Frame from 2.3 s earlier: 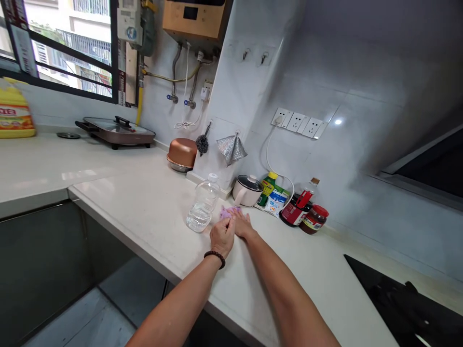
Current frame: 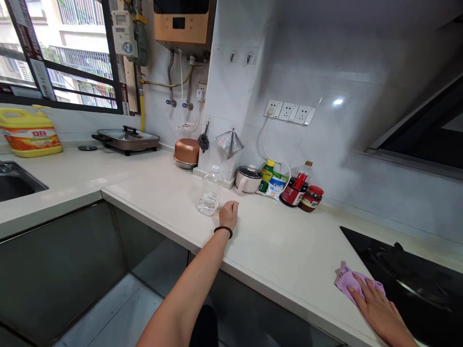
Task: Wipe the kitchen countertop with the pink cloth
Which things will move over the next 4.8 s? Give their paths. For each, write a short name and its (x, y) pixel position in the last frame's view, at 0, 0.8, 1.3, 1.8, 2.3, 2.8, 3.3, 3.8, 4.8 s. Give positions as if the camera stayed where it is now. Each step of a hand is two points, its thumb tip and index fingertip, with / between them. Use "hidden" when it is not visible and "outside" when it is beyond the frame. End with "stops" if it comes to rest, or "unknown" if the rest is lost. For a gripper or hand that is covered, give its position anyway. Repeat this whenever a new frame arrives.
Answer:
pink cloth: (354, 284) (351, 283) (349, 282) (348, 281) (348, 283) (325, 236) (258, 209) (320, 221) (347, 269)
left hand: (236, 204)/(239, 203) (218, 202)/(203, 190) (211, 212)/(204, 193) (237, 198)/(256, 206) (269, 216)/(268, 205) (272, 217)/(266, 228) (269, 218)/(263, 227) (274, 221)/(264, 227) (270, 217)/(263, 225)

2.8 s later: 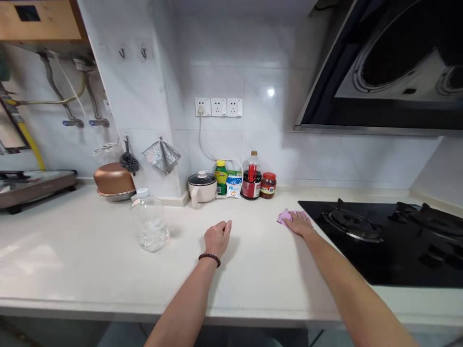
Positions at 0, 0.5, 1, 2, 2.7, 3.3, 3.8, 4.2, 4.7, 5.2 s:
pink cloth: (287, 218) (219, 217) (280, 204) (310, 242) (291, 245) (261, 205) (264, 219) (283, 283) (252, 231) (237, 207)
left hand: (229, 224)/(226, 238) (227, 226)/(223, 238) (232, 227)/(223, 239) (227, 224)/(221, 236) (234, 225)/(229, 238) (235, 227)/(232, 242) (230, 224)/(229, 237) (229, 222)/(229, 235) (233, 224)/(235, 235) (232, 223)/(233, 234)
right hand: (284, 218)/(290, 213) (216, 224)/(216, 213) (278, 206)/(281, 201) (307, 249)/(307, 235) (289, 253)/(287, 236) (260, 207)/(263, 201) (263, 224)/(264, 215) (285, 297)/(273, 267) (249, 236)/(248, 224) (236, 209)/(240, 202)

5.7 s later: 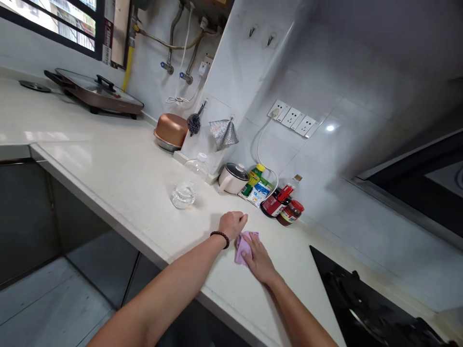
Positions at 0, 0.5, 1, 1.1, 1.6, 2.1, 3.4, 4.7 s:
pink cloth: (245, 248) (240, 273) (234, 205) (233, 201) (208, 199) (234, 234) (219, 272) outside
left hand: (245, 216)/(243, 226) (254, 221)/(250, 233) (263, 234)/(257, 241) (264, 234)/(257, 241) (257, 219)/(249, 231) (243, 209)/(235, 221) (235, 202)/(231, 213) (236, 210)/(232, 218)
right hand: (243, 253)/(244, 238) (238, 285)/(236, 260) (234, 208)/(237, 202) (233, 203)/(236, 198) (206, 203)/(210, 195) (231, 240)/(235, 227) (210, 283)/(216, 255) outside

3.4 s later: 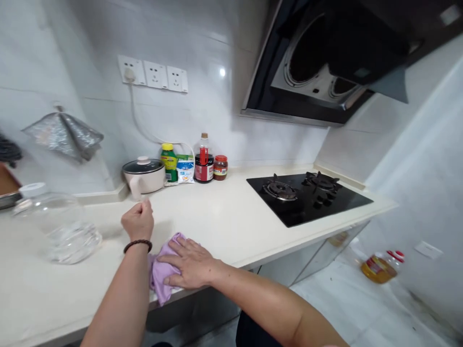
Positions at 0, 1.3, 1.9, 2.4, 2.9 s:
pink cloth: (166, 270) (303, 209) (236, 226) (233, 235) (241, 237)
left hand: (147, 201)/(151, 213) (159, 205)/(160, 214) (161, 205)/(162, 214) (156, 204)/(161, 210) (240, 233)/(235, 217)
right hand: (163, 286)/(160, 258) (295, 208)/(298, 204) (233, 230)/(231, 217) (270, 219)/(270, 206) (270, 222)/(269, 212)

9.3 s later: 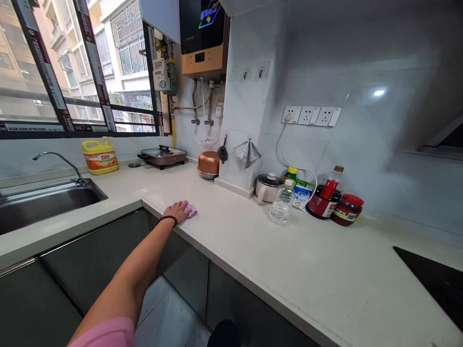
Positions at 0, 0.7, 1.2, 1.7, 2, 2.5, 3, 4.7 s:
pink cloth: (188, 209) (209, 220) (299, 271) (313, 261) (276, 240) (251, 233) (228, 226) (250, 238)
left hand: (190, 209)/(189, 204) (209, 220)/(209, 211) (304, 277)/(304, 258) (316, 267)/(314, 251) (276, 242)/(277, 230) unknown

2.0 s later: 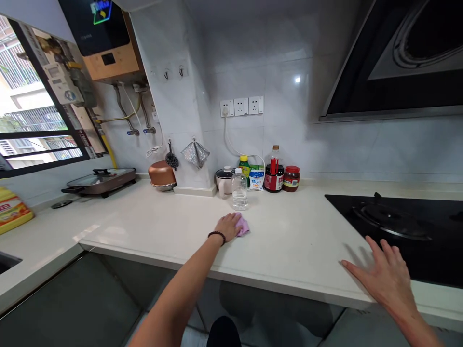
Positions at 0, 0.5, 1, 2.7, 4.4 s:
pink cloth: (241, 226) (218, 228) (195, 231) (218, 234) (209, 232)
right hand: (348, 260)/(367, 236) (347, 258)/(367, 237) (343, 262)/(347, 258) stops

